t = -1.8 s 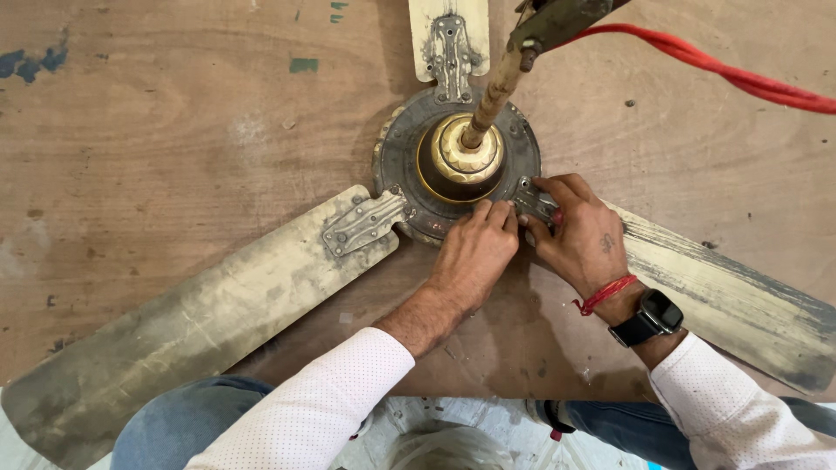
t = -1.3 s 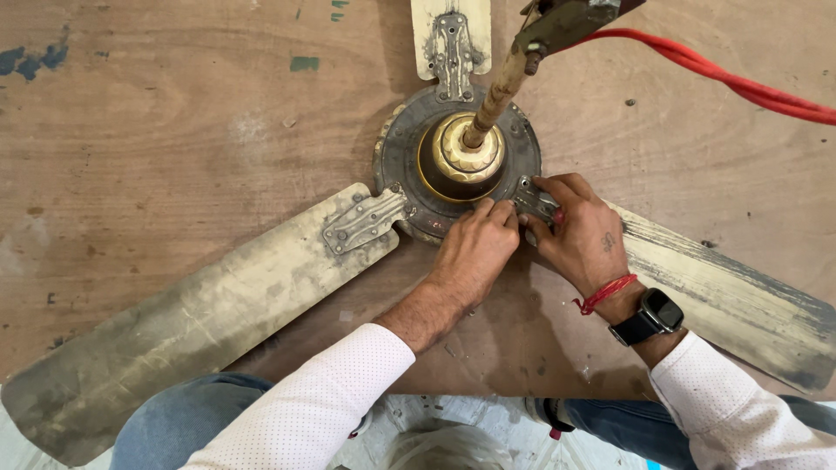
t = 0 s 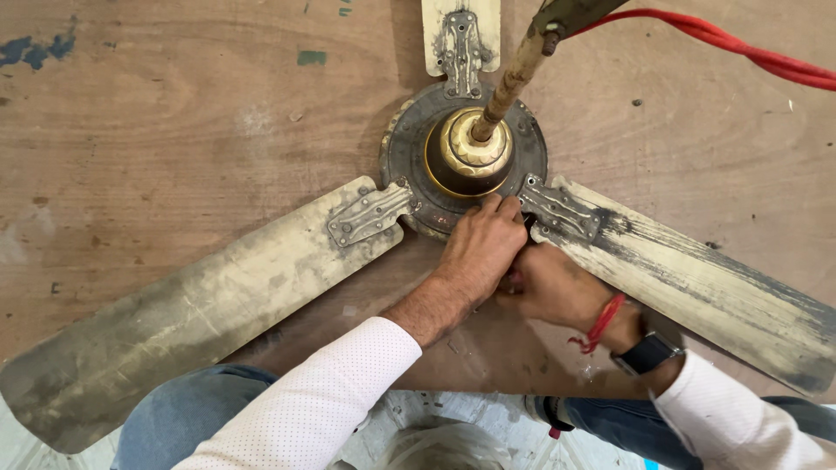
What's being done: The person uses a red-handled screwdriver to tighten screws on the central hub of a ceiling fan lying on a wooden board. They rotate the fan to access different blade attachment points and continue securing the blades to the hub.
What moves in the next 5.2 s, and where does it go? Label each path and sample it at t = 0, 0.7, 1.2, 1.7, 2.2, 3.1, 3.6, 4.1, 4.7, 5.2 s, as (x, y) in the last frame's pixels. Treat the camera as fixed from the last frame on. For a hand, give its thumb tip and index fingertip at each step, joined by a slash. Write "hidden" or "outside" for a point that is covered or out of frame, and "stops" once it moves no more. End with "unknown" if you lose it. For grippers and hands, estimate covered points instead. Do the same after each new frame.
red-handled screwdriver: (515, 279) (580, 190) (576, 189) (574, 190) (574, 187) (577, 185) (578, 185) (589, 179) (628, 156) (612, 168)
worn cream fan blade with metal bracket: (692, 283) (718, 278) (717, 275) (720, 277) (718, 276) (716, 276) (720, 276) (734, 282) (651, 252) (754, 287)
left hand: (502, 264)/(506, 231) (493, 245)/(507, 224) (488, 249)/(503, 226) (488, 251)/(502, 230) (488, 250)/(502, 228) (487, 252)/(503, 229) (491, 246)/(505, 227) (491, 249)/(504, 230) (487, 240)/(500, 224) (489, 240)/(503, 227)
right hand: (503, 302)/(515, 288) (543, 187)/(541, 166) (544, 187)/(540, 170) (543, 187)/(537, 171) (538, 182)/(544, 172) (533, 185)/(543, 172) (541, 186)/(540, 166) (550, 175)/(556, 165) (628, 153)/(656, 111) (590, 163)/(638, 154)

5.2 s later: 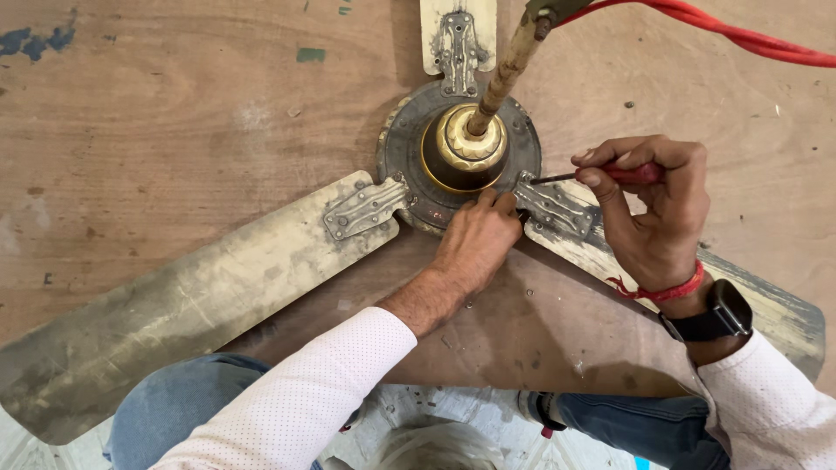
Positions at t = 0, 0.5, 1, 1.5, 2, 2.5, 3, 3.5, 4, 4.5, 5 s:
red-handled screwdriver: (607, 174) (603, 172) (591, 171) (587, 171) (593, 170) (579, 191) (555, 188) (552, 194) (573, 177) (570, 181) (570, 182)
worn cream fan blade with metal bracket: (745, 295) (746, 295) (741, 292) (717, 272) (716, 270) (735, 291) (708, 276) (716, 282) stops
small metal screw: (526, 179) (525, 177) (524, 176) (525, 178) (537, 172) (544, 175) (524, 178) (527, 180) hidden hidden hidden
right hand: (586, 169)/(633, 161) (585, 166)/(629, 160) (575, 169)/(595, 148) (584, 174)/(600, 139) (585, 168)/(599, 145) (560, 190)/(550, 167) (529, 190)/(529, 170) (536, 197)/(529, 173) (548, 179)/(547, 162) (541, 179)/(539, 166) (541, 182)/(540, 167)

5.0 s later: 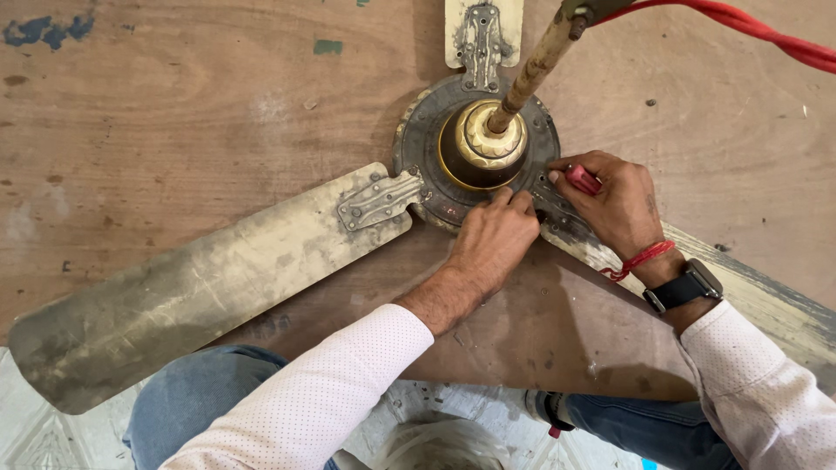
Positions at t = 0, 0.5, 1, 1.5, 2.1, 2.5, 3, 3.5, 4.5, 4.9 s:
red-handled screwdriver: (584, 180) (586, 182) (590, 185) (576, 197) (573, 198) (573, 199) (570, 203) (586, 186) (577, 184) (574, 187)
right hand: (555, 179)/(554, 164) (556, 175)/(559, 163) (570, 189)/(568, 174) (544, 211)/(555, 175) (545, 211)/(554, 176) (544, 212)/(554, 176) (545, 211)/(552, 176) (565, 184)/(560, 163) (548, 186)/(551, 170) (552, 189)/(549, 172)

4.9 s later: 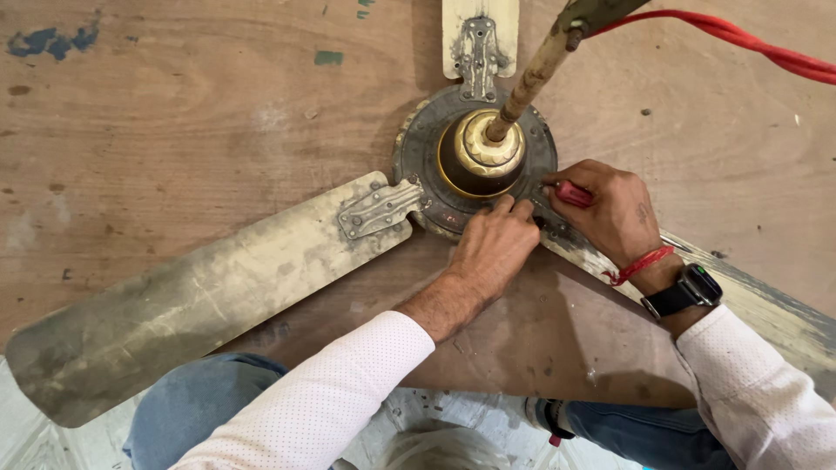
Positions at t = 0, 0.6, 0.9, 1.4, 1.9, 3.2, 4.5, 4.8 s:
left hand: (497, 257)/(511, 240) (506, 249)/(516, 238) (505, 250)/(515, 238) (502, 253)/(515, 236) (508, 246)/(517, 234) (495, 243)/(509, 228) (501, 240)/(512, 227) (502, 240)/(512, 228)
right hand: (553, 196)/(550, 180) (547, 195)/(553, 178) (551, 197)/(550, 180) (548, 197)/(555, 179) (552, 198)/(554, 177) (546, 224)/(558, 189) stops

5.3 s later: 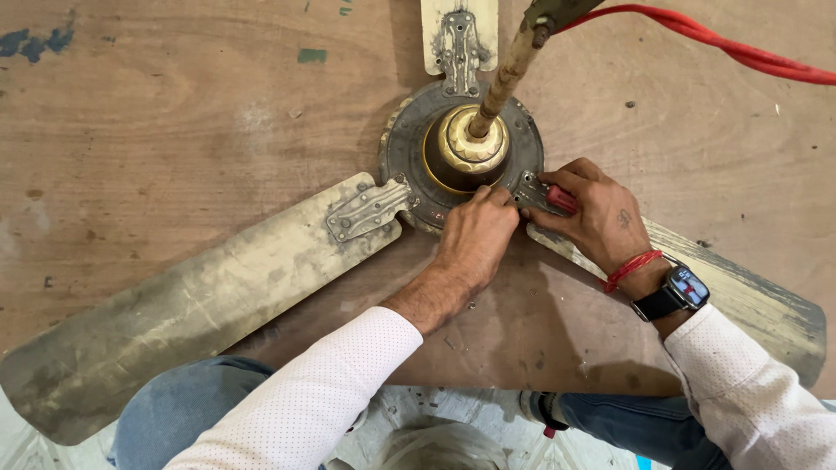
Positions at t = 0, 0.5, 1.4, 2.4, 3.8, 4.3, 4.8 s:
worn cream fan blade with metal bracket: (713, 281) (714, 282) (703, 270) stops
right hand: (531, 213)/(544, 180) (532, 215)/(544, 180) (542, 200)/(542, 174) (551, 195)/(543, 177) (531, 212)/(545, 182) stops

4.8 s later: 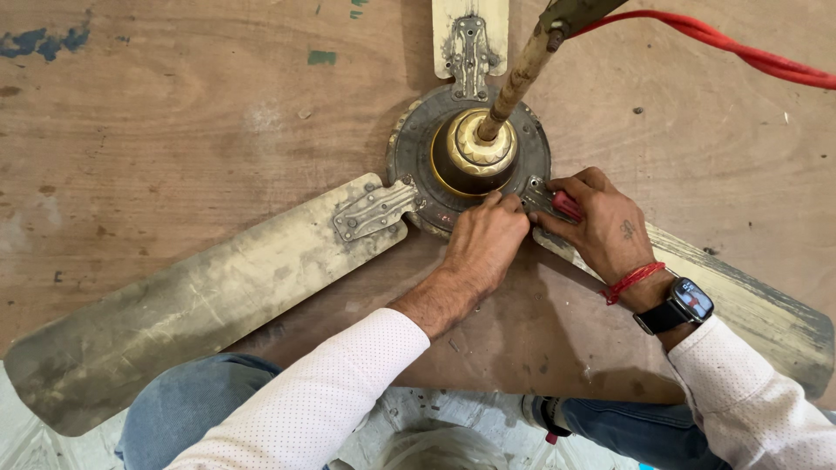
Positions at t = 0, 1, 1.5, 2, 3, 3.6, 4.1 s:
right hand: (537, 217)/(549, 183) (536, 218)/(548, 183) (535, 216)/(548, 184) (536, 216)/(548, 185) (536, 216)/(547, 184) (532, 210)/(535, 191) (535, 210)/(531, 193)

